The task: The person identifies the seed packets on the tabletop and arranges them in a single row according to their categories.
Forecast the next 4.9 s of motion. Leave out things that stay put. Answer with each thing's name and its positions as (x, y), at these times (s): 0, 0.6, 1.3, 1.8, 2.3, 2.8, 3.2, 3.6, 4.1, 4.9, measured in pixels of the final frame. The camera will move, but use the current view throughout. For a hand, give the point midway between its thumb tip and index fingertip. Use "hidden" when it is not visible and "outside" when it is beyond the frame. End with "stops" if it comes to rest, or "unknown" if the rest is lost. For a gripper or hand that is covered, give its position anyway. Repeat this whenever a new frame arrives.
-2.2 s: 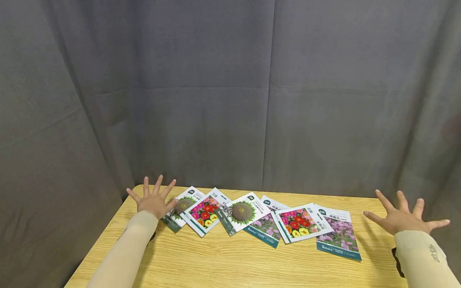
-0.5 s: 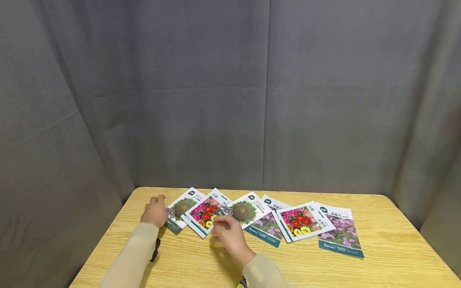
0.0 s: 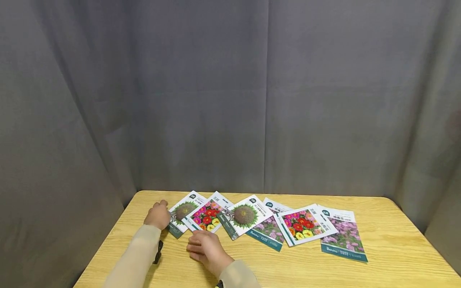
sunflower seed packet: (184, 213) (185, 213) (183, 215) (181, 217) (179, 219) (176, 224) (169, 231) (165, 238) (162, 247) (155, 258)
left hand: (172, 204) (175, 207) (173, 207) (171, 212) (169, 216) (165, 223) (156, 231) (150, 241) (146, 251) (139, 257)
right hand: (196, 228) (192, 227) (190, 225) (188, 227) (190, 229) (187, 237) (183, 243) (179, 252) (179, 262) (174, 274)

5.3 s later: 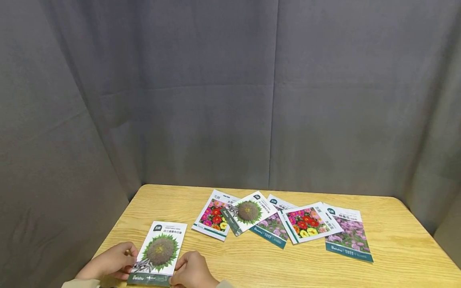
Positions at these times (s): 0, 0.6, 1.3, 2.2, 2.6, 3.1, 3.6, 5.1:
left hand: (143, 252) (144, 253) (145, 254) (146, 252) (156, 240) (183, 214) (215, 205) (225, 205)
right hand: (177, 268) (177, 268) (177, 270) (176, 269) (180, 263) (209, 235) (240, 220) (247, 224)

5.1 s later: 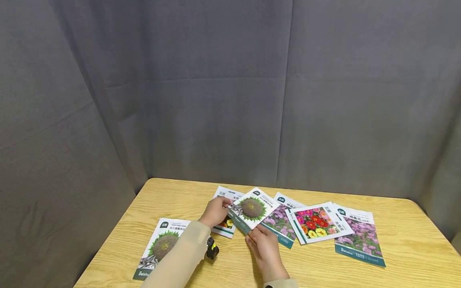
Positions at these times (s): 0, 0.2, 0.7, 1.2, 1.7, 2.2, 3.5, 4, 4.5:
sunflower seed packet: (252, 210) (251, 210) (248, 206) (237, 210) (229, 221) (217, 234) (203, 252) stops
left hand: (231, 202) (231, 203) (229, 205) (218, 214) (209, 224) (202, 234) (187, 250) stops
right hand: (254, 222) (254, 223) (257, 219) (251, 223) (243, 229) (236, 239) (220, 255) (219, 256) (219, 259)

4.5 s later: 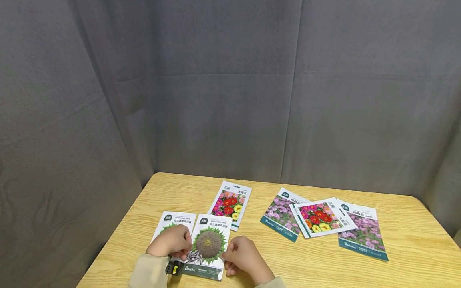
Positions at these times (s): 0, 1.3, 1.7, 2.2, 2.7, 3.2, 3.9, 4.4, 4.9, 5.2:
multicolored flower seed packet: (230, 205) (230, 205) (230, 205) (231, 205) (229, 203) (228, 202) (234, 194) (241, 191) (248, 204) (247, 210)
left hand: (192, 241) (211, 212) (213, 194) (220, 196) (217, 198) (215, 196) (219, 189) (228, 185) (232, 196) (233, 203)
right hand: (224, 251) (247, 220) (249, 217) (245, 214) (243, 208) (243, 207) (248, 205) (258, 202) (267, 209) (269, 214)

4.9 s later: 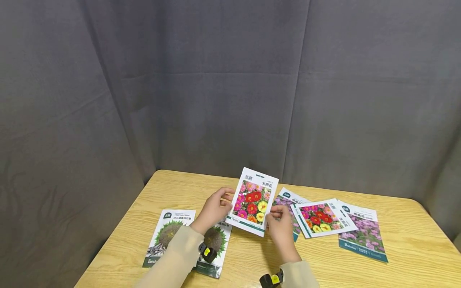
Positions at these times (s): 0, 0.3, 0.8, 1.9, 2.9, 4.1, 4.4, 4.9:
multicolored flower seed packet: (253, 202) (253, 208) (252, 224) (250, 232) (248, 245) stops
left hand: (234, 195) (235, 201) (235, 217) (235, 223) (232, 234) (231, 237) (231, 237) (231, 232)
right hand: (269, 208) (270, 213) (269, 225) (268, 231) (267, 244) stops

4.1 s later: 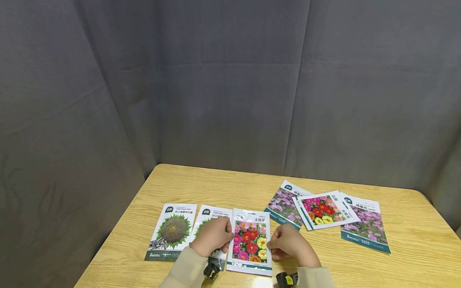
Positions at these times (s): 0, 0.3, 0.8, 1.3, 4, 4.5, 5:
multicolored flower seed packet: (326, 210) (326, 210) (326, 210) (326, 210) (326, 216) (329, 219) (327, 221)
left hand: (233, 230) (233, 230) (233, 225) (244, 218) (296, 206) (299, 208) (297, 213)
right hand: (268, 239) (268, 239) (269, 237) (273, 224) (342, 209) stops

